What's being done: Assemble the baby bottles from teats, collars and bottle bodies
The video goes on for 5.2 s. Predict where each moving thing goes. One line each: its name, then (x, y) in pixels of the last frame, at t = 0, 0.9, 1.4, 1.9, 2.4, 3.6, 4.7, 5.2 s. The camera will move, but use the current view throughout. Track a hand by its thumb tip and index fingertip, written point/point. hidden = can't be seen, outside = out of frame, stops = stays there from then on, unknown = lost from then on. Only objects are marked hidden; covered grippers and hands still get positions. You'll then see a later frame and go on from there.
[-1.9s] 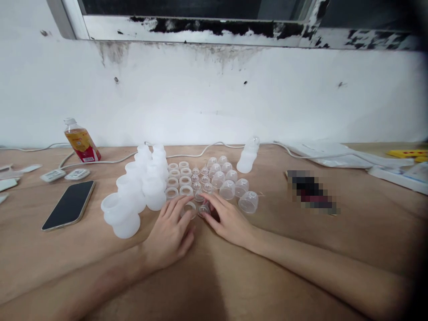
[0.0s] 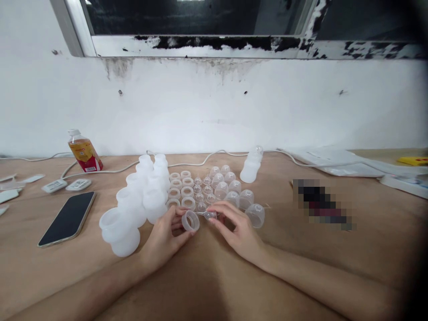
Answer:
translucent screw collar ring: (191, 222) (196, 220) (199, 223) (199, 232) (198, 231) (196, 226) (194, 227) (195, 223)
clear silicone teat: (209, 215) (199, 218) (199, 221) (199, 227) (198, 228) (196, 218) (194, 222) (195, 226)
left hand: (194, 231)/(188, 220) (199, 231)/(198, 219) (194, 227)/(200, 223) (195, 226)/(197, 230) (194, 227)/(197, 230) (189, 229)/(189, 227) (188, 231)/(189, 227) (191, 227)/(191, 221)
right hand: (214, 218)/(206, 213) (204, 223)/(201, 210) (201, 223)/(196, 216) (203, 225)/(197, 225) (203, 226)/(197, 227) (204, 231)/(198, 223) (204, 230)/(193, 221) (202, 226)/(196, 219)

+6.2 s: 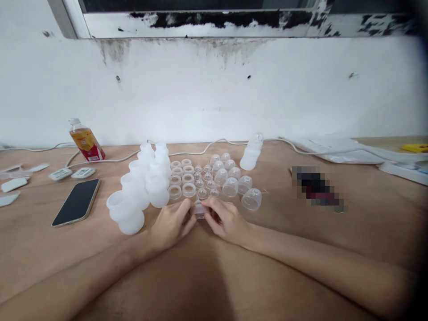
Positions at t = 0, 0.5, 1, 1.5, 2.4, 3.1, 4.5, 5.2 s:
translucent screw collar ring: (199, 210) (196, 211) (198, 210) (197, 209) (217, 190) (219, 191) (215, 199) (218, 204)
clear silicone teat: (199, 205) (196, 204) (197, 204) (197, 205) (213, 184) (217, 184) (222, 197) hidden
frosted white bottle body: (126, 212) (126, 212) (126, 212) (126, 212) (150, 227) (192, 200) (191, 210) (195, 210)
left hand: (192, 214)/(190, 217) (190, 214)/(192, 208) (191, 216)/(192, 211) (194, 212)/(193, 209) (153, 235)/(146, 222) (196, 209)/(190, 202) (195, 210)/(197, 200) (198, 217)/(200, 198)
right hand: (206, 212)/(201, 210) (205, 213)/(197, 201) (205, 214)/(197, 202) (204, 211)/(196, 208) (218, 191)/(214, 180) (221, 191)/(219, 184) (221, 210)/(215, 189) (214, 197)/(211, 198)

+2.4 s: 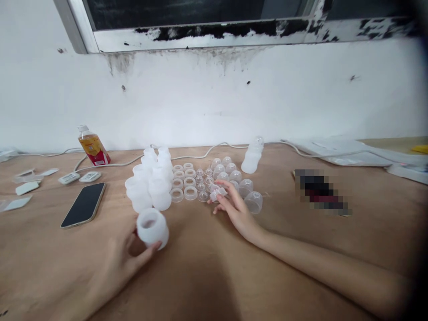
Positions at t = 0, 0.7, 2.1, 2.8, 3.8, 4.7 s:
translucent screw collar ring: (218, 193) (220, 194) (215, 202) (219, 207) (218, 205) (215, 206)
clear silicone teat: (214, 187) (217, 187) (222, 200) hidden hidden (223, 203)
frosted white bottle body: (153, 229) (194, 203) (193, 213) stops
left hand: (156, 237)/(149, 224) (198, 212)/(192, 205) (196, 212)/(199, 203) (199, 220)/(201, 201) stops
right hand: (219, 195)/(215, 184) (221, 194)/(220, 187) (222, 213)/(216, 192) (214, 200)/(212, 201) (215, 200)/(212, 204) (215, 206)/(211, 201)

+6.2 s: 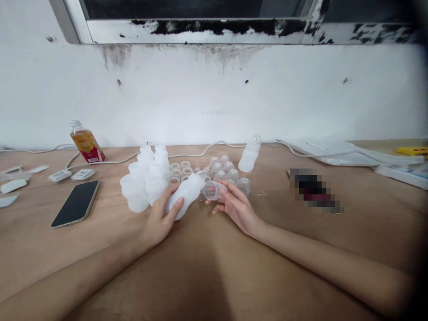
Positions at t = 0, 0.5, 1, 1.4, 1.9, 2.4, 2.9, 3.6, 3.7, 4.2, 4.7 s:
translucent screw collar ring: (197, 181) (197, 182) (202, 186) (202, 187) (203, 190) (205, 194) (208, 195) (217, 195) (231, 185) (268, 159) (263, 156)
clear silicone teat: (203, 176) (202, 177) (208, 182) (208, 184) (210, 186) (213, 190) (214, 192) (225, 191) (239, 179) (272, 151) (267, 150)
frosted white bottle body: (183, 197) (183, 198) (186, 201) (185, 202) (186, 203) (187, 206) (189, 207) (194, 212) (209, 207) (262, 173) (257, 170)
clear dome cap: (213, 190) (213, 187) (216, 186) (217, 185) (219, 186) (216, 190) (215, 191) (225, 191) (240, 179) (272, 151) (267, 150)
left hand: (182, 198)/(184, 188) (183, 198)/(185, 188) (186, 203)/(187, 191) (186, 203)/(186, 193) (187, 204)/(187, 195) (189, 207)/(190, 197) (190, 210)/(190, 198) (191, 212)/(196, 204) (194, 219)/(195, 197) (194, 212)/(196, 211) (196, 216)/(199, 215)
right hand: (221, 189)/(216, 183) (222, 187)/(218, 182) (225, 188)/(221, 181) (224, 188)/(220, 181) (223, 189)/(219, 176) (220, 192)/(216, 179) (218, 195)/(213, 181) (220, 202)/(214, 184) (237, 190)/(228, 168) (262, 153)/(276, 148) (255, 153)/(266, 142)

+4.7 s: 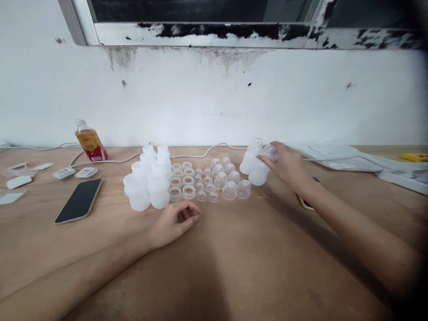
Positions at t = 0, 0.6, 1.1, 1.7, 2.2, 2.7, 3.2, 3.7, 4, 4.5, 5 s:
translucent screw collar ring: (189, 192) (189, 192) (189, 192) (189, 192) (190, 205) (190, 202) (191, 200) (191, 200) (191, 200) (193, 202) (195, 205)
clear silicone teat: (201, 195) (201, 195) (201, 195) (201, 195) (202, 198) (204, 197) (208, 187) (209, 192) (205, 197) (197, 200) (195, 204)
left hand: (197, 216)/(201, 216) (197, 237)/(198, 205) (196, 235)/(198, 204) (191, 216)/(197, 202) (191, 213)/(197, 205) (193, 210)/(196, 190) (192, 208)/(191, 192) (193, 208)/(192, 194) (192, 209)/(190, 195) (195, 212)/(194, 199) (194, 214)/(194, 203)
right hand: (258, 155)/(269, 144) (214, 223)/(199, 201) (208, 232)/(192, 216) (208, 210)/(200, 195) (203, 194)/(199, 195) (207, 202)/(201, 193) (210, 193)/(205, 181) (207, 196)/(201, 188) (203, 203)/(205, 188) (200, 206)/(199, 203) (197, 208)/(195, 191)

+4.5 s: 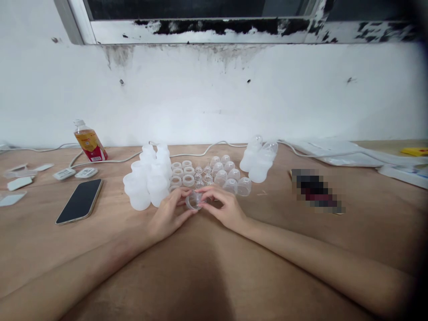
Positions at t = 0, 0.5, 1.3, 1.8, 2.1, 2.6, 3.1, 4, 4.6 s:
left hand: (195, 210)/(194, 197) (195, 213)/(194, 201) (199, 200)/(198, 197) (197, 201)/(194, 198) (196, 204)/(194, 200) (195, 206)/(194, 202) (196, 207)/(194, 204) (196, 201)/(195, 198) (196, 198)/(198, 196)
right hand: (201, 204)/(200, 201) (198, 206)/(195, 190) (204, 198)/(199, 197) stops

